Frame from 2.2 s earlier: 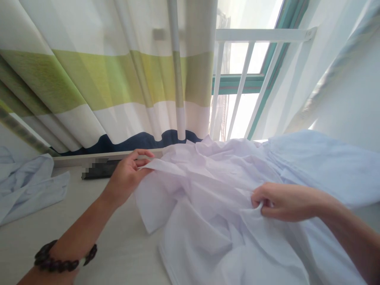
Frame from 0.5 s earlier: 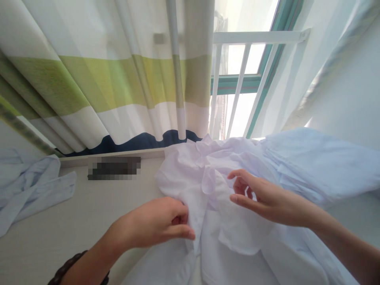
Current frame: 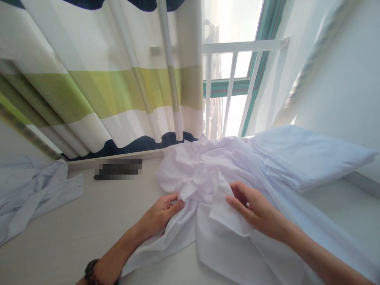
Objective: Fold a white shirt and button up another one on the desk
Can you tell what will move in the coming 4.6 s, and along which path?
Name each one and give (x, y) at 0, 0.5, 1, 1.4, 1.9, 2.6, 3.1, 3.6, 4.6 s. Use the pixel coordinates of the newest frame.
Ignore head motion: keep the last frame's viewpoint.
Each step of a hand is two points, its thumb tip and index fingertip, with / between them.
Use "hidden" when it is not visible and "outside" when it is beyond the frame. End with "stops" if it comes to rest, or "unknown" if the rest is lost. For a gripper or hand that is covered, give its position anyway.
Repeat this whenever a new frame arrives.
white button-up shirt: (217, 204) (216, 198) (219, 195) (215, 170) (213, 170) (214, 173) stops
right hand: (227, 198)/(231, 202) (223, 227)/(226, 233) (220, 260)/(230, 269) (210, 186)/(223, 189) (205, 188)/(218, 193) (206, 189)/(217, 190) (205, 186)/(210, 187) (213, 188)/(219, 186) (208, 175)/(207, 173)

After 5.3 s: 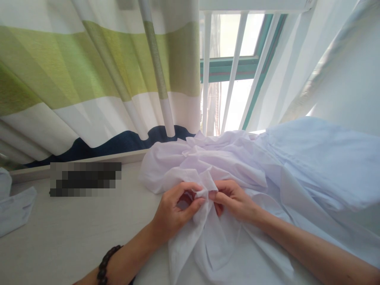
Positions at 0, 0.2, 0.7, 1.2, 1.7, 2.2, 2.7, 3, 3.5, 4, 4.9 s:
left hand: (201, 200)/(200, 192) (199, 196)/(201, 191) (198, 196)/(196, 197) (202, 200)/(198, 195) (200, 196)/(200, 197) (201, 200)/(202, 201) (203, 202)/(201, 204) (202, 202)/(202, 193) (201, 202)/(202, 202) (200, 201)/(202, 204) (197, 200)/(196, 197)
right hand: (208, 194)/(210, 206) (210, 190)/(217, 197) (206, 203)/(213, 201) (207, 197)/(208, 196) (206, 194)/(209, 198) (206, 194)/(207, 201) (206, 197)/(208, 204) (207, 199)/(207, 205) (205, 203)/(207, 208) (205, 201)/(205, 208) (207, 197)/(213, 207)

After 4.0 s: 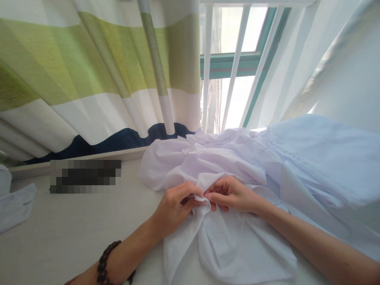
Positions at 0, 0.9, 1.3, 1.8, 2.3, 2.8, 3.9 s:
left hand: (200, 198)/(202, 201) (197, 197)/(196, 194) (199, 198)/(194, 208) (199, 197)/(199, 206) (198, 199)/(199, 205) (200, 200)/(200, 206) (200, 202)/(203, 207)
right hand: (205, 198)/(205, 205) (207, 194)/(213, 204) (206, 202)/(210, 210) (207, 200)/(211, 207) (205, 203)/(210, 211) (205, 196)/(215, 208) (213, 206)/(213, 211)

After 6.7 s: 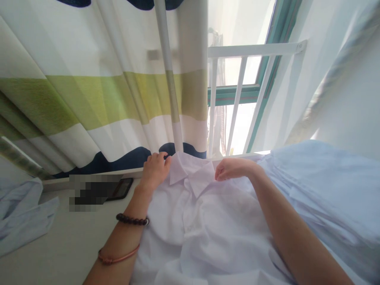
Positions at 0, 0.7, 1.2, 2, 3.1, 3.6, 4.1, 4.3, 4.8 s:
left hand: (170, 158)/(169, 156) (176, 175)/(178, 169) (183, 183)/(185, 179) (181, 170)/(166, 168) (186, 182)/(186, 177) (186, 182)/(186, 177) (183, 173)/(183, 171) (184, 174)/(180, 171) (184, 170)/(172, 169)
right hand: (218, 175)/(216, 177) (206, 164)/(201, 157) (213, 170)/(211, 168) (210, 180)/(217, 172) (201, 166)/(203, 167) (202, 156)/(203, 158) (205, 177)/(201, 167) (212, 169)/(201, 163) (211, 165)/(205, 165)

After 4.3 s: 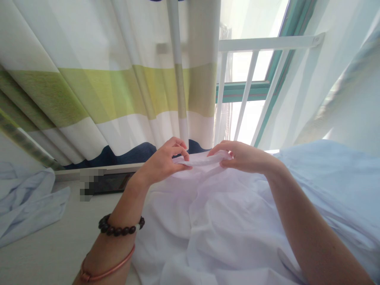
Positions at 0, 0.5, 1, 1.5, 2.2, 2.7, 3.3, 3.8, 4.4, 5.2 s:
left hand: (193, 168)/(188, 166) (192, 164)/(180, 163) (196, 162)/(193, 163) (191, 158)/(186, 161) (191, 158)/(191, 161) (182, 172)/(176, 171) (197, 168)/(191, 168) (183, 167)/(178, 166) (188, 169)/(187, 170) (178, 174)/(175, 173)
right hand: (221, 165)/(209, 159) (219, 161)/(213, 161) (216, 165)/(213, 163) (214, 168)/(220, 172) (209, 172)/(217, 170) (217, 158)/(226, 170) (207, 161)/(204, 158) (221, 153)/(217, 156) (215, 156)/(216, 159) (217, 153)/(216, 157)

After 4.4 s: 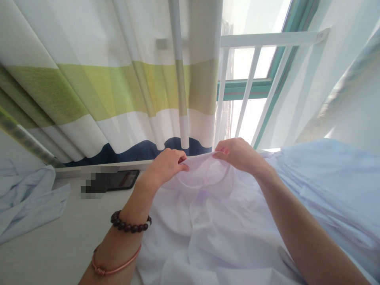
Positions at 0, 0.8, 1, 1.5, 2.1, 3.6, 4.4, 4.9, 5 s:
left hand: (189, 167)/(187, 168) (178, 171)/(175, 171) (178, 170)/(176, 172) (175, 171)/(180, 170) (184, 160)/(189, 164) (186, 174)/(188, 168) (185, 174)/(173, 170) (167, 165)/(171, 169) (167, 166)/(172, 169)
right hand: (215, 154)/(216, 157) (218, 151)/(216, 155) (218, 152)/(216, 155) (217, 154)/(217, 157) (214, 164)/(213, 163) (212, 153)/(217, 163) (223, 146)/(221, 149) (221, 157)/(219, 158) (219, 162)/(219, 160)

